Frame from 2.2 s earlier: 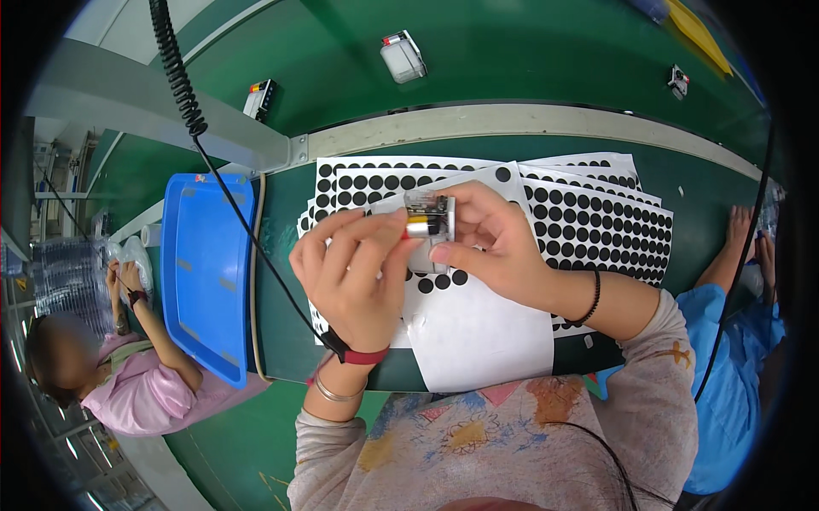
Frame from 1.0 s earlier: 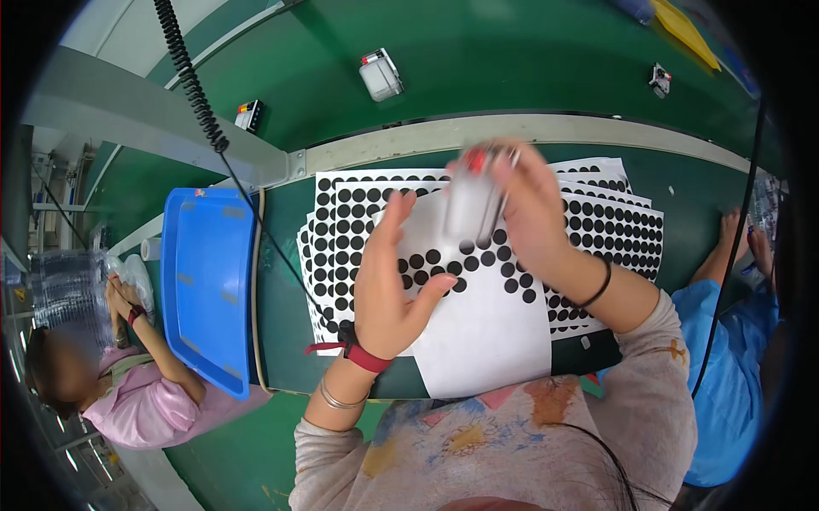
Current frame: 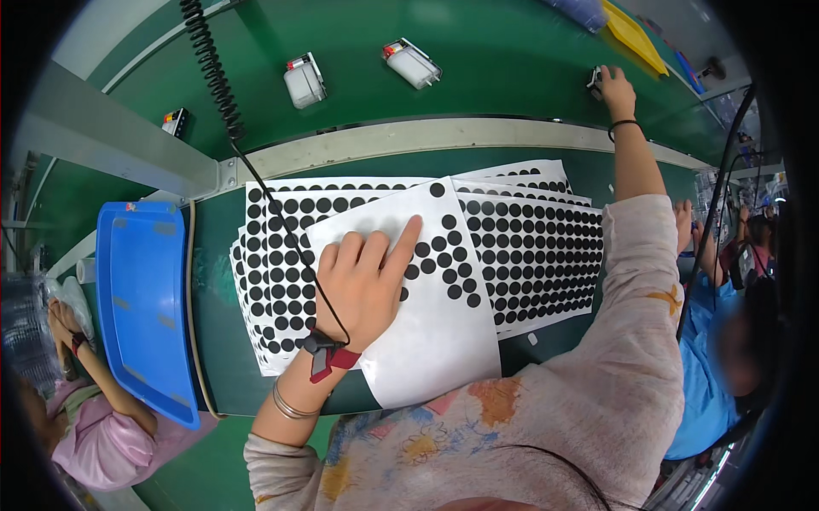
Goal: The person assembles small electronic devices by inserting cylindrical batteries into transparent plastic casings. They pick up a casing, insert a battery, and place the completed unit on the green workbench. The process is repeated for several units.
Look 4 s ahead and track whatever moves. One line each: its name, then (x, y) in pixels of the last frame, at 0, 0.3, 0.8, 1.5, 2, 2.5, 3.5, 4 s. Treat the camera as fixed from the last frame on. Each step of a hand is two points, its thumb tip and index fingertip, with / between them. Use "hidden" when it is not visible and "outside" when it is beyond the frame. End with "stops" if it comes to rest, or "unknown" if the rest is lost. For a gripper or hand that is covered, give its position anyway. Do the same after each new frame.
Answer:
clear plastic device with cylindrical battery: (596, 83) (585, 78) (548, 30) (392, 299) (388, 299) (388, 302) (345, 276) (356, 266)
left hand: (388, 265)/(410, 222) (388, 267)/(399, 229) (364, 279)/(358, 258) (357, 287)/(337, 278) (364, 296)/(338, 285) (367, 291)/(338, 287) (374, 314)/(295, 290) (374, 298)/(305, 236)
right hand: (592, 67)/(602, 63) (578, 67)/(587, 69) (592, 30)/(588, 20) (363, 249)/(350, 261) (360, 251)/(348, 262) (360, 257)/(348, 268) (368, 291)/(322, 245) (366, 297)/(332, 245)

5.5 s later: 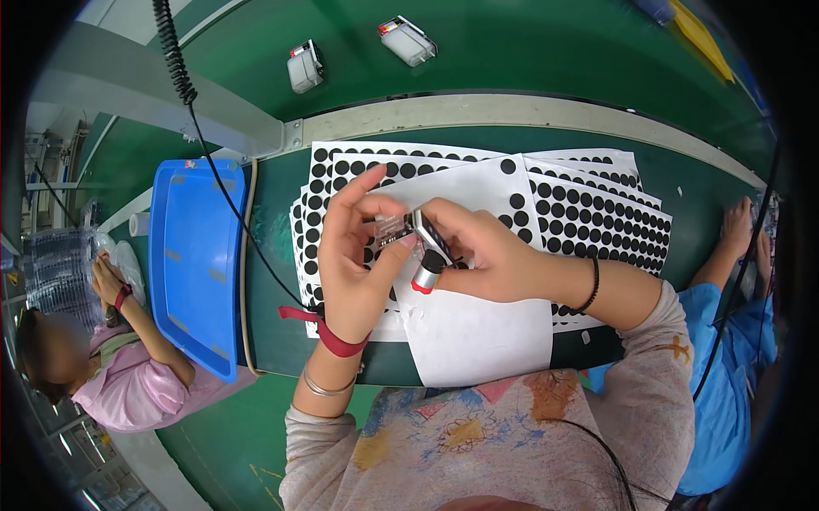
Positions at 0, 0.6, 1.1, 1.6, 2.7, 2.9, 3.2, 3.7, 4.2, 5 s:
clear plastic device with cylindrical battery: (415, 243) (418, 224) (415, 226) (420, 225) (423, 235) (432, 203) (511, 68) (556, 40) (544, 39) (544, 39)
left hand: (411, 242)/(376, 175) (415, 243)/(388, 222) (412, 238)/(365, 206) (406, 236)/(364, 195) (459, 266)/(408, 184) (475, 270)/(436, 184) (475, 268)/(456, 198) (451, 262)/(448, 233) (447, 247)/(451, 227) (466, 258)/(454, 245)
right hand: (429, 285)/(413, 229) (423, 264)/(422, 209) (420, 264)/(419, 206) (421, 264)/(420, 201) (458, 240)/(443, 203) (501, 165)/(479, 154) (541, 50)/(535, 49) (566, 40)/(572, 26) (686, 82)/(694, 68) (682, 94)/(685, 84)

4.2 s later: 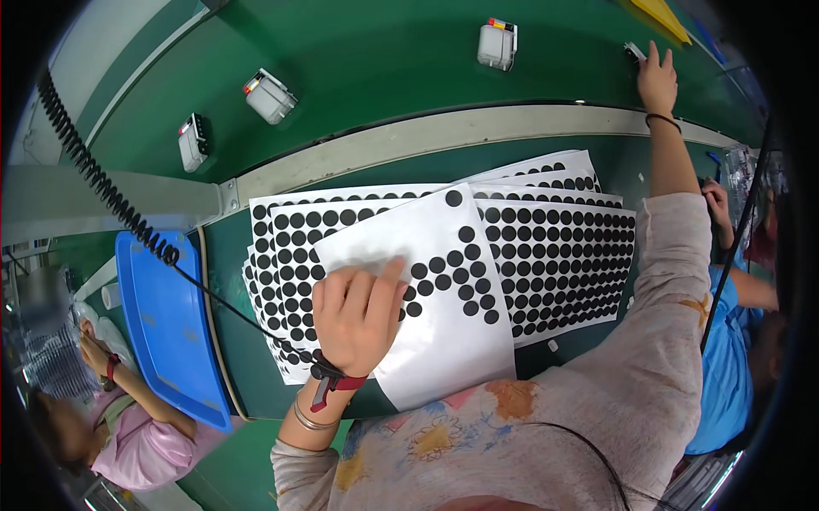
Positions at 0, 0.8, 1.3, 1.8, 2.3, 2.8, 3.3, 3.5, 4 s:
clear plastic device with cylindrical battery: (635, 55) (636, 58) outside (449, 362) (424, 330) (402, 334) (398, 331) (390, 328) (405, 342)
round black sticker: hidden hidden hidden hidden (361, 295) (380, 310) (376, 306) (371, 301) hidden
left hand: (398, 286)/(398, 269) (418, 294)/(403, 287) (412, 290)/(401, 287) (406, 292)/(389, 288) (368, 302)/(342, 286) (374, 323)/(354, 316) (379, 320)/(351, 315) (366, 314)/(350, 314) (390, 330)/(343, 305)
right hand: (639, 55)/(647, 40) (636, 68)/(638, 57) outside (420, 315)/(416, 335) (399, 252)/(385, 285) (380, 273)/(368, 287) (385, 268)/(370, 278) (384, 273)/(367, 276) (381, 302)/(368, 308)

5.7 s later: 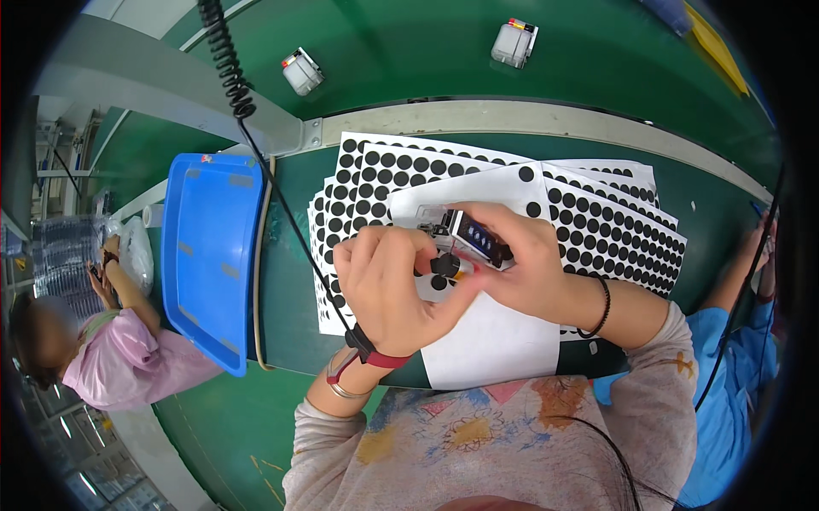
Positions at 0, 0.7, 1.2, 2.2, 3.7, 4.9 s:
clear plastic device with cylindrical battery: (461, 238) (453, 245) (448, 236) (468, 265) (643, 81) (623, 71)
left hand: (481, 280)/(426, 254) (444, 261)/(449, 253) (448, 250)/(400, 214) (477, 292)/(455, 244) (478, 261)/(472, 202) (498, 352)/(543, 310)
right hand: (462, 257)/(456, 211) (459, 284)/(439, 213) (453, 273)/(445, 208) (469, 295)/(456, 245) (645, 62)/(656, 62) (430, 213)/(410, 167)

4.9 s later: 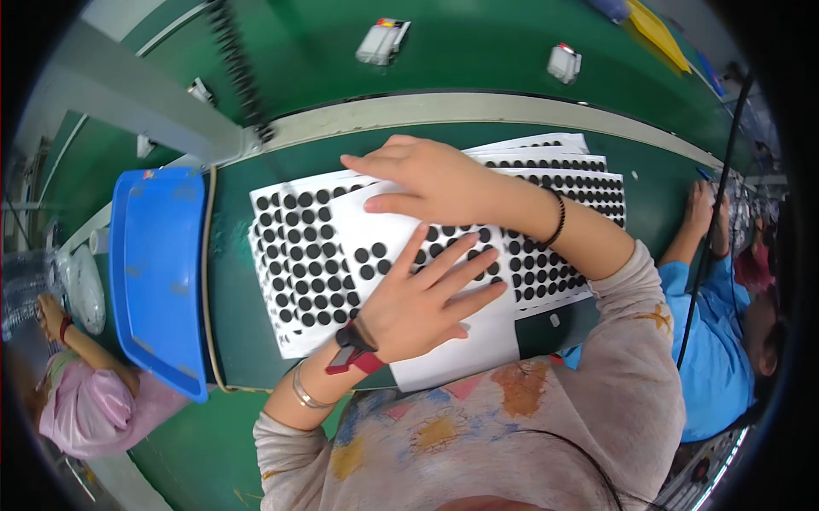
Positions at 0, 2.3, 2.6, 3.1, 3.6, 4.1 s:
left hand: (463, 337)/(502, 289) (91, 390)/(114, 222) (194, 346)/(286, 177) outside/(538, 487) outside/(582, 491) outside/(611, 457)
right hand: (378, 206)/(356, 163) (425, 217)/(394, 165) (428, 212)/(398, 165) (428, 215)/(398, 163) (433, 210)/(399, 162) (437, 210)/(402, 160)

